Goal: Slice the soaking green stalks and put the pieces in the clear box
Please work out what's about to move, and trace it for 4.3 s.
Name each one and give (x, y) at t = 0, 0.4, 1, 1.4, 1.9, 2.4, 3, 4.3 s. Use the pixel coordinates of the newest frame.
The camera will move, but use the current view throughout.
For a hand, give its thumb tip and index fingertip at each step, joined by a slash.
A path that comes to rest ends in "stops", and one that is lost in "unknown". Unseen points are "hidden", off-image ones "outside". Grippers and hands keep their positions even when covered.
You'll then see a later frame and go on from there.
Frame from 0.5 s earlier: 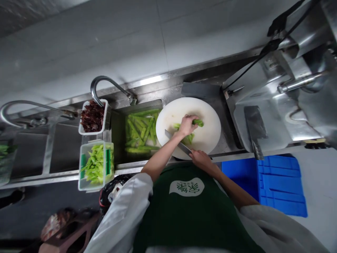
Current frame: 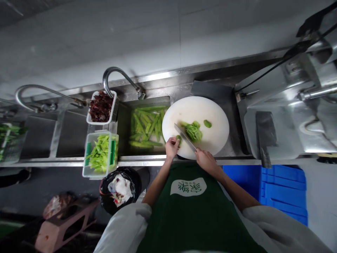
steel cleaver with black handle: (186, 138) (184, 138) (178, 134) stops
left hand: (180, 138)/(177, 140) (182, 141)/(184, 142) (181, 142)/(184, 140) (181, 142)/(184, 141) (180, 143)/(183, 141) (180, 144)/(183, 141) (180, 145)/(183, 142) (180, 147)/(183, 143)
right hand: (197, 153)/(197, 155) (197, 154)/(197, 154) (192, 149)/(192, 150) (190, 148)/(190, 148) stops

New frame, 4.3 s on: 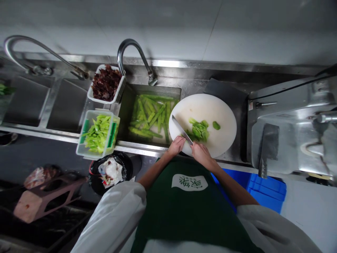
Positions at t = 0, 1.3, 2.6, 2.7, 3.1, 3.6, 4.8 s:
steel cleaver with black handle: (183, 130) (177, 138) (191, 135) (191, 136) (189, 134) (184, 128) (186, 133)
short green stalk chunk: (216, 126) hidden (185, 136) (185, 136) (186, 136) (187, 136) (185, 139)
right hand: (192, 146)/(192, 147) (191, 152)/(190, 153) (201, 152)/(200, 153) (202, 153)/(201, 153) (199, 149)/(198, 148) (196, 144)/(195, 144) (196, 149)/(195, 150)

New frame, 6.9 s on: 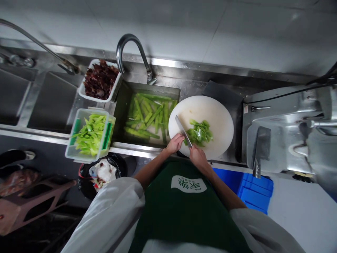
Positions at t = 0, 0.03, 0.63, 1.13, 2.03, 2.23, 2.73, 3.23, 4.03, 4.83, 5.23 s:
steel cleaver with black handle: (184, 131) (184, 131) (186, 133) (184, 133) (185, 133) (185, 133) (193, 130) (201, 125) (206, 129) (228, 147) (212, 138)
left hand: (184, 140)/(187, 139) (183, 140)/(187, 139) (183, 140)/(186, 138) (183, 140)/(186, 139) (183, 140)/(186, 139) (183, 141)/(186, 138) (185, 138)/(186, 138) (184, 123)/(198, 126) (188, 120)/(200, 119) (208, 139)/(202, 124) (211, 142)/(206, 126)
right hand: (192, 149)/(192, 150) (192, 149)/(192, 150) (193, 150)/(194, 151) (191, 150)/(192, 150) (193, 151)/(193, 152) (192, 151)/(193, 152) (196, 145)/(198, 149) (201, 142)/(204, 144) (206, 145)/(208, 146) (223, 159)/(227, 165) (207, 151)/(211, 155)

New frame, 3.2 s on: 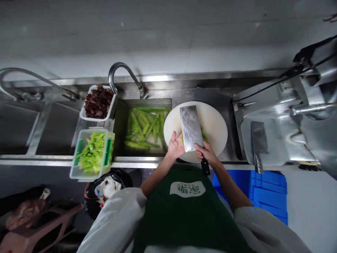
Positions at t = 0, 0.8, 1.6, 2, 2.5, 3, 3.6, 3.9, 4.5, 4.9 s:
steel cleaver with black handle: (192, 129) (197, 132) (224, 146) (207, 140) (203, 140) (191, 136) (89, 161) (90, 154) (103, 147) (183, 150)
pile of green stalk slices: (203, 135) (203, 135) (199, 135) (198, 134) (200, 132) (192, 128) (92, 151) (90, 151) (93, 153) (93, 153)
left hand: (176, 129)/(189, 130) (180, 126)/(191, 124) (202, 141)/(195, 128) (206, 144)/(199, 129) (213, 142)/(209, 132) (200, 139)/(195, 125) (92, 151)/(86, 146) (89, 154)/(91, 145) (99, 151)/(95, 144) (97, 140)/(103, 135)
right hand: (194, 145)/(198, 147) (199, 147)/(203, 148) (221, 159)/(227, 164) (205, 153)/(209, 157) (197, 154)/(202, 157) (184, 153)/(190, 157) (91, 171)/(96, 168) (93, 168)/(95, 167) (104, 164)/(112, 163) (174, 165)/(183, 169)

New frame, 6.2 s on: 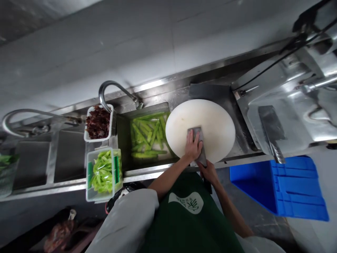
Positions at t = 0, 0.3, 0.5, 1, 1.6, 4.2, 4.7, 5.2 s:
steel cleaver with black handle: (199, 148) (166, 148) (122, 165) (132, 155) (109, 171) (197, 135) stops
few loose green slices: (194, 138) (161, 142) (116, 162) hidden hidden hidden hidden hidden
left hand: (201, 142)/(198, 132) (165, 142)/(161, 132) (116, 158)/(109, 151) (112, 160)/(108, 155) (105, 181)/(99, 171) unknown
right hand: (197, 162)/(201, 166) (169, 165)/(174, 166) (131, 177)/(137, 175) (136, 170)/(143, 170) (116, 182)/(123, 179) (203, 149)/(205, 148) (202, 147)/(207, 146) (203, 143)/(206, 140)

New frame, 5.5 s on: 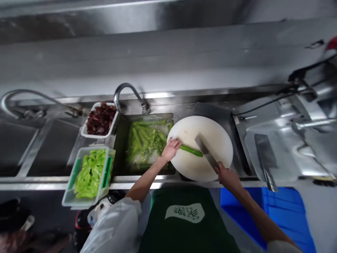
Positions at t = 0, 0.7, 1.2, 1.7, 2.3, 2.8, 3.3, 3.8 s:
steel cleaver with black handle: (207, 154) (207, 163) (204, 160) (199, 159) (192, 156) (190, 154) (188, 151) (186, 151)
left hand: (178, 148)/(182, 144) (194, 154)/(196, 152) (190, 151)/(190, 150) (186, 149)/(186, 148) (183, 147)/(184, 147) (180, 146)/(182, 145) (176, 145)/(178, 144) (176, 145)/(178, 142)
right hand: (216, 168)/(217, 166) (221, 184)/(219, 180) (217, 181)/(215, 178) (211, 178)/(209, 173) (205, 175)/(202, 169) (202, 173)/(200, 169) (200, 170)/(199, 167) (196, 163)/(197, 163)

